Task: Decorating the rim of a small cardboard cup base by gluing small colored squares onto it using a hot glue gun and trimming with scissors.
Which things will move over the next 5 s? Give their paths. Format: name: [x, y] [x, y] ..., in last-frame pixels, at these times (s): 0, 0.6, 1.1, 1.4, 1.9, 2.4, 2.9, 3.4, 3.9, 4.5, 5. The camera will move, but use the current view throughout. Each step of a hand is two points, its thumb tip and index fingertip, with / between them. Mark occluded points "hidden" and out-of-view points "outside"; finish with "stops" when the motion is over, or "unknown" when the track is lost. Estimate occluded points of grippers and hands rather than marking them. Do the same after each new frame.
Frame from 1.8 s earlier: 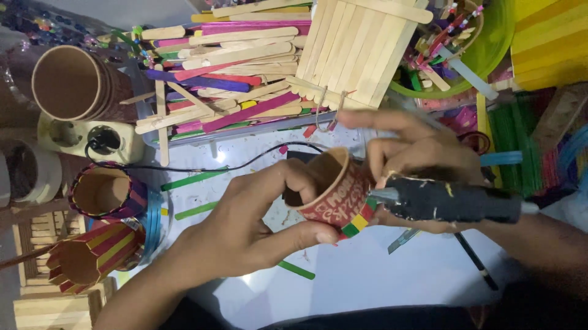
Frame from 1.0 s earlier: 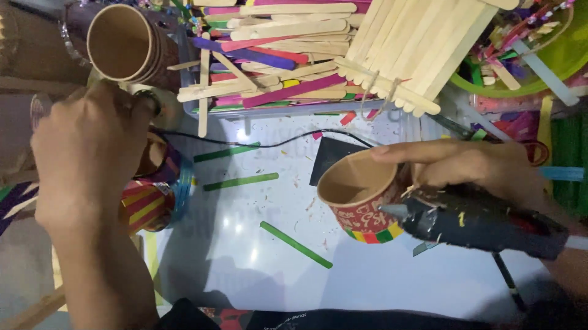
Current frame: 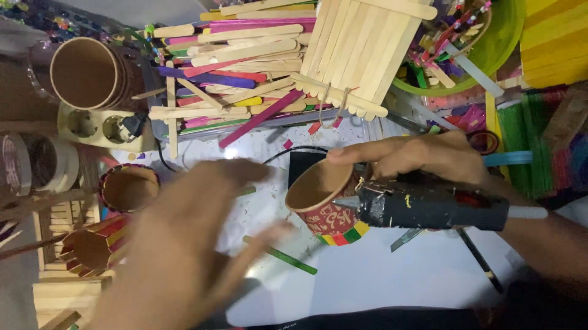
red printed paper cup with colored squares: [329, 199] [336, 179] [332, 173] [316, 162] [303, 173] [300, 172] [300, 172] [291, 167] [239, 164] [241, 162] [244, 167]
black hot glue gun: [430, 205] [453, 184] [433, 177] [454, 177] [454, 202] [448, 203] [442, 208] [444, 212] [413, 227] [341, 232] [343, 226]
left hand: [272, 225]/[251, 184] [345, 233]/[347, 201] [342, 231]/[347, 196] [327, 205]/[323, 187] [312, 216]/[314, 201] [295, 200]/[303, 197] [295, 203]/[297, 203] [286, 191]/[296, 184] [246, 200]/[260, 183] [260, 177]/[266, 166] [265, 195]/[257, 169]
right hand: [407, 207]/[379, 181] [366, 201]/[360, 145] [363, 201]/[370, 145] [380, 196]/[394, 150] [557, 201]/[400, 200] [430, 233]/[388, 181] [418, 209]/[387, 178] [421, 180]/[390, 175] [391, 212]/[372, 197] [377, 223]/[332, 213] [330, 134]/[314, 123]

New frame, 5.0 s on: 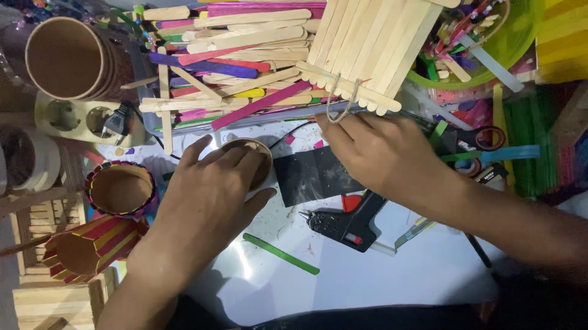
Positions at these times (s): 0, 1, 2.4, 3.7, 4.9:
red printed paper cup with colored squares: [246, 163] [251, 158] [241, 151] stops
black sandpaper sheet: [314, 175] [314, 175] [314, 175] [333, 162] [330, 163]
left hand: [267, 192]/[259, 166] [285, 174]/[297, 173] [329, 177]/[333, 171] [313, 176]/[331, 173] [312, 180]/[327, 178]
right hand: [337, 128]/[321, 117] [334, 127]/[320, 117] [352, 178]/[354, 174] [345, 157]/[358, 167] [342, 152]/[355, 167]

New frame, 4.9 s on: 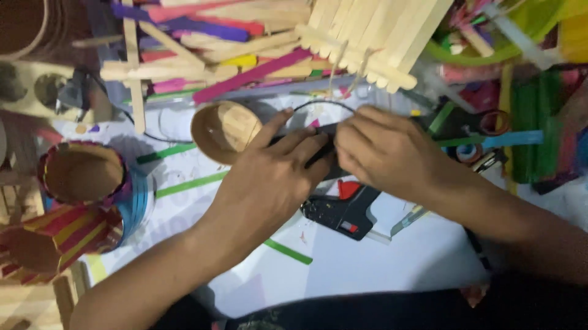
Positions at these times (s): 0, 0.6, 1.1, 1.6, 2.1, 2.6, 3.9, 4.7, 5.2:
small red craft stick piece: hidden [357, 183] [364, 185] [368, 181] [359, 181] [371, 180] hidden hidden hidden
left hand: [306, 167]/[323, 165] [353, 185]/[331, 174] [355, 197]/[353, 187] [353, 193]/[352, 183] [334, 176]/[331, 173] [362, 199]/[360, 187] [324, 174]/[341, 147] [325, 182]/[345, 154] [332, 183]/[344, 153]
right hand: [340, 137]/[354, 154] [366, 178]/[377, 171] [369, 188]/[382, 181] [372, 188]/[387, 174] [363, 187]/[372, 175] [365, 191]/[372, 184] [346, 134]/[348, 134] [344, 131]/[356, 139] [342, 130]/[355, 140]

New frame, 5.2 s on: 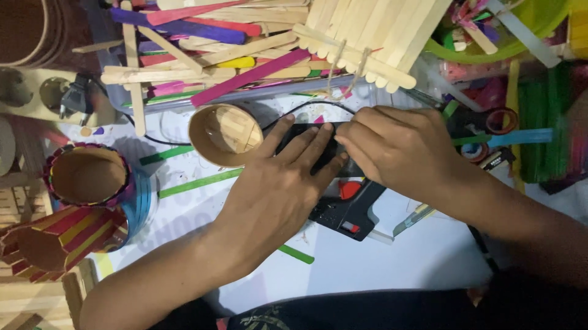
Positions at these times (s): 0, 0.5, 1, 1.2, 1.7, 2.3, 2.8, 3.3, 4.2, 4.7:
left hand: [331, 181]/[344, 151] [321, 175]/[342, 151] [319, 175]/[339, 153] [318, 175]/[341, 152] [319, 177]/[339, 157] [319, 175]/[339, 152] [321, 174]/[338, 153] [320, 173]/[336, 156] [345, 184]/[332, 173] [332, 164]/[324, 164]
right hand: [342, 128]/[354, 137] [341, 129]/[359, 138] [339, 132]/[354, 139] [343, 133]/[359, 141] [355, 144]/[356, 143] [341, 131]/[345, 128] [342, 127]/[353, 135] [342, 126]/[356, 136] [371, 168]/[363, 164] [366, 166]/[358, 168]

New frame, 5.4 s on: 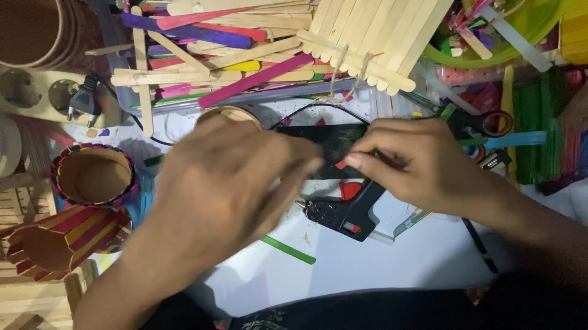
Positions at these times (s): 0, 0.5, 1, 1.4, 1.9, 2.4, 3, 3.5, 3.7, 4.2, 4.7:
red printed paper cup with colored squares: [228, 117] [226, 122] [282, 136] [277, 142] [279, 144] [282, 160] [279, 161] [280, 162] [272, 155] [261, 147] [126, 84]
black hot glue gun: [347, 213] [347, 213] [352, 246] [464, 218] [428, 194] [418, 197] [406, 200] [396, 201] [396, 199] [380, 206] [332, 238]
left hand: [315, 158]/[300, 163] [250, 144]/[244, 158] [270, 162]/[259, 153] [286, 169]/[288, 130] [286, 166]/[296, 152] [290, 170]/[314, 155] [291, 173]/[321, 154] [289, 173]/[313, 156] [280, 172]/[298, 155] [258, 168]/[271, 143] [122, 140]/[130, 98]
right hand: [350, 162]/[347, 164] [383, 213]/[335, 193] [376, 229]/[344, 220] [436, 244]/[413, 180] [408, 202]/[401, 153] [428, 218]/[395, 164] [418, 192]/[387, 162] [393, 193]/[381, 156] [395, 186]/[384, 157] [395, 194]/[373, 164] [354, 211]/[326, 205]

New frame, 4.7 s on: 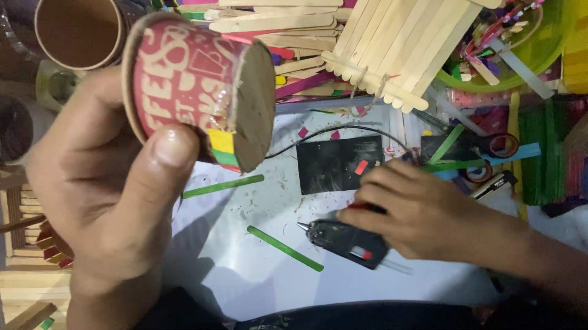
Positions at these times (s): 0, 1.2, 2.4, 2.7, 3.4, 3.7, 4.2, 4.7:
red printed paper cup with colored squares: [200, 92] [310, 141] [340, 156] [340, 155] [340, 159] stops
small red craft stick piece: [361, 167] [368, 170] [397, 166] [402, 162] [391, 164] [391, 163] [396, 166] [392, 170]
left hand: [189, 137]/[192, 103] [308, 188]/[307, 145] [354, 196]/[330, 172] [354, 197]/[328, 173] [353, 200]/[329, 176] [353, 201]/[328, 175] [356, 203]/[335, 178] [358, 196]/[323, 176]
right hand: [367, 221]/[341, 213] [367, 177]/[368, 164] [386, 178]/[383, 156] [382, 179]/[386, 159] [382, 180]/[386, 164] [381, 182]/[385, 165] [382, 185]/[387, 172] [374, 194]/[383, 183]

